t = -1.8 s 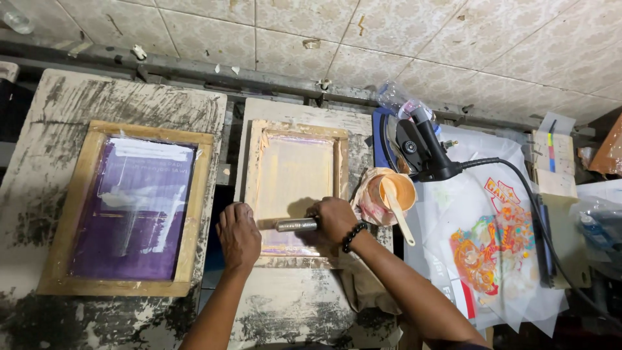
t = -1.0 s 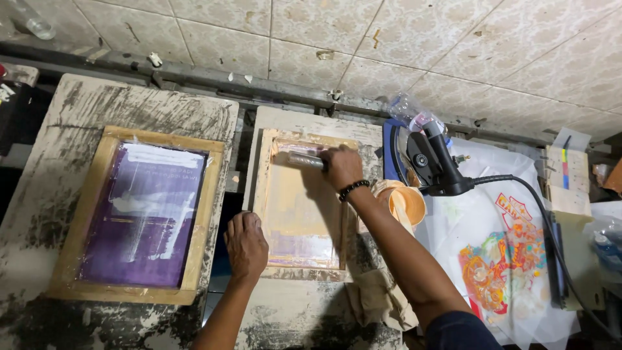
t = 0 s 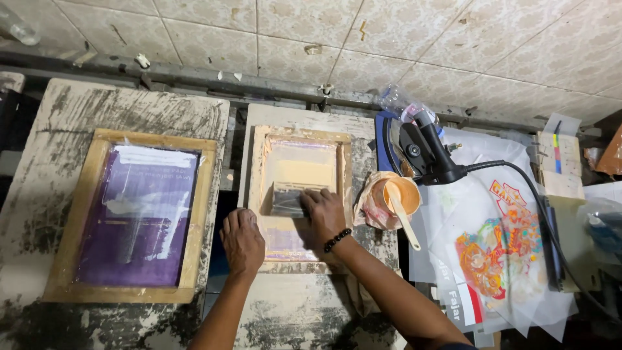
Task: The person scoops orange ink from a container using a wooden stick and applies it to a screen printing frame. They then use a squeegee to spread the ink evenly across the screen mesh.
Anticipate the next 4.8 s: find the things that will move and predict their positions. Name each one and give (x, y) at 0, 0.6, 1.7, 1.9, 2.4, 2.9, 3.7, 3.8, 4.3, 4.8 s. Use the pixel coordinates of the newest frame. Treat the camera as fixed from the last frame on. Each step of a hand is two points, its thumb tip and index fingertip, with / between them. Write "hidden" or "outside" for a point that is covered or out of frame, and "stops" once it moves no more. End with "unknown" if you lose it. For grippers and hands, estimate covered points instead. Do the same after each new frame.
gray metal-handled squeegee: (296, 200) (302, 165) (308, 169) (293, 157) (293, 232) (297, 210) (300, 228) (303, 228) (297, 208) (293, 182)
right hand: (304, 207)/(303, 201) (319, 166)/(317, 167) (321, 177)/(317, 171) (309, 162)/(306, 158) (308, 229)/(310, 230) (302, 214)/(301, 211) (314, 229)/(315, 227) (315, 234)/(318, 229) (308, 207)/(308, 206) (309, 183)/(307, 183)

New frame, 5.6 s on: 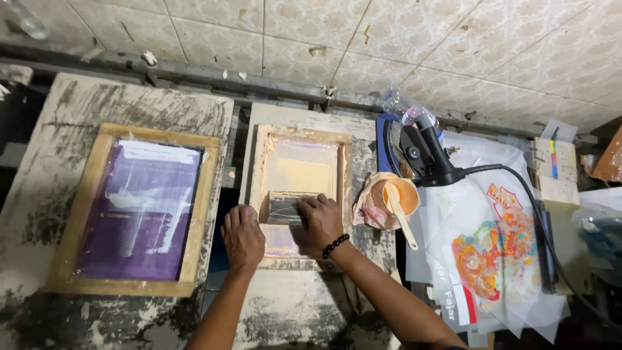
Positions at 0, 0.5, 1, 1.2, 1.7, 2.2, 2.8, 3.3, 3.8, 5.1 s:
gray metal-handled squeegee: (293, 209) (295, 166) (295, 212) (294, 181) (301, 157) (302, 200) (294, 219) (293, 210) (313, 218) (286, 209)
left hand: (252, 220)/(250, 218) (252, 224)/(249, 221) (252, 222)/(249, 219) (252, 223)/(248, 220) (252, 222)/(250, 220) (253, 221)/(250, 222) (248, 220)/(247, 221) (232, 225)/(236, 230) (310, 271)/(310, 268) (266, 194)/(260, 192)
right hand: (302, 212)/(299, 211) (311, 169)/(309, 169) (313, 215)/(313, 215) (305, 190)/(302, 187) (319, 164)/(317, 161) (319, 204)/(322, 203) (308, 230)/(306, 229) (288, 224)/(295, 218) (316, 211)/(328, 210) (405, 232)/(412, 223)

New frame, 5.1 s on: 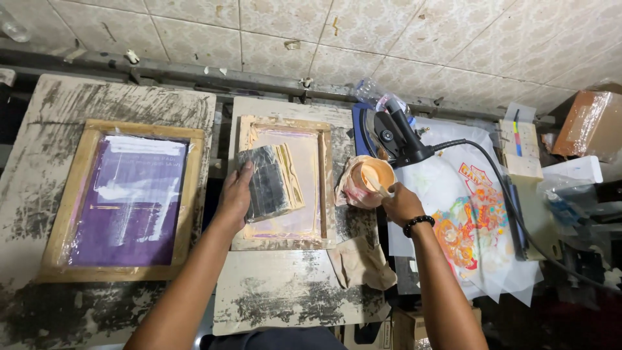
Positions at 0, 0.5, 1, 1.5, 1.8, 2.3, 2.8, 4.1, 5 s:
gray metal-handled squeegee: (269, 182) (266, 171) (266, 168) (272, 176) (272, 184) (268, 200) (248, 199) (251, 194) (262, 201)
flat wooden stick: (378, 186) (333, 212) (323, 210) (326, 207) (327, 195) (328, 170) (312, 169) (333, 185) (316, 207)
left hand: (249, 166)/(244, 168) (251, 149)/(240, 158) (252, 143)/(240, 152) (254, 151)/(250, 156) (249, 161)/(257, 165) (245, 176)/(254, 175) (227, 181)/(229, 181) (231, 173)/(221, 179) (246, 178)/(253, 187)
right hand: (383, 201)/(390, 194) (366, 221)/(361, 223) (350, 216)/(348, 217) (351, 216)/(349, 216) (352, 205)/(350, 203) (341, 180)/(347, 183) (321, 189)/(328, 182) (354, 208)/(346, 201) (344, 213)/(338, 209)

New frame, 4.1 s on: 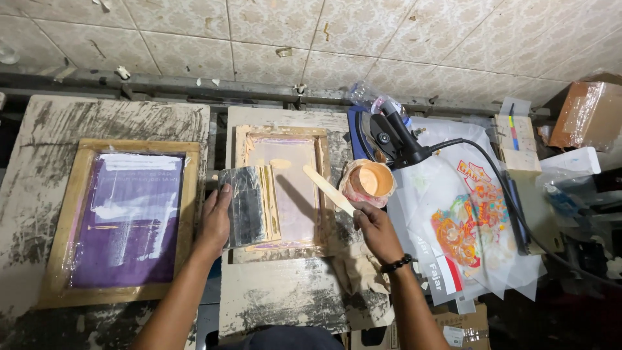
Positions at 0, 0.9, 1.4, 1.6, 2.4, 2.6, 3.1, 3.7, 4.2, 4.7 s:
gray metal-handled squeegee: (249, 205) (261, 212) (256, 219) (243, 217) (241, 206) (253, 211) (260, 215) (252, 212) (243, 210) (245, 203)
flat wooden stick: (331, 192) (316, 216) (320, 176) (317, 174) (319, 188) (327, 169) (305, 177) (294, 236) (329, 184) (305, 177)
left hand: (228, 187)/(218, 191) (244, 190)/(251, 198) (237, 199)/(238, 201) (219, 203)/(226, 204) (234, 193)/(241, 212) (246, 195)/(254, 213) (252, 196)/(261, 215) (241, 199)/(254, 212) (219, 199)/(230, 207) (220, 192)/(225, 193)
right hand: (354, 214)/(345, 207) (344, 221)/(337, 217) (341, 191)/(342, 187) (332, 197)/(334, 187) (326, 223)/(329, 207) (352, 197)/(341, 189) (336, 198)/(327, 190) (328, 245)/(315, 238) (342, 213)/(342, 202) (310, 208)/(312, 188)

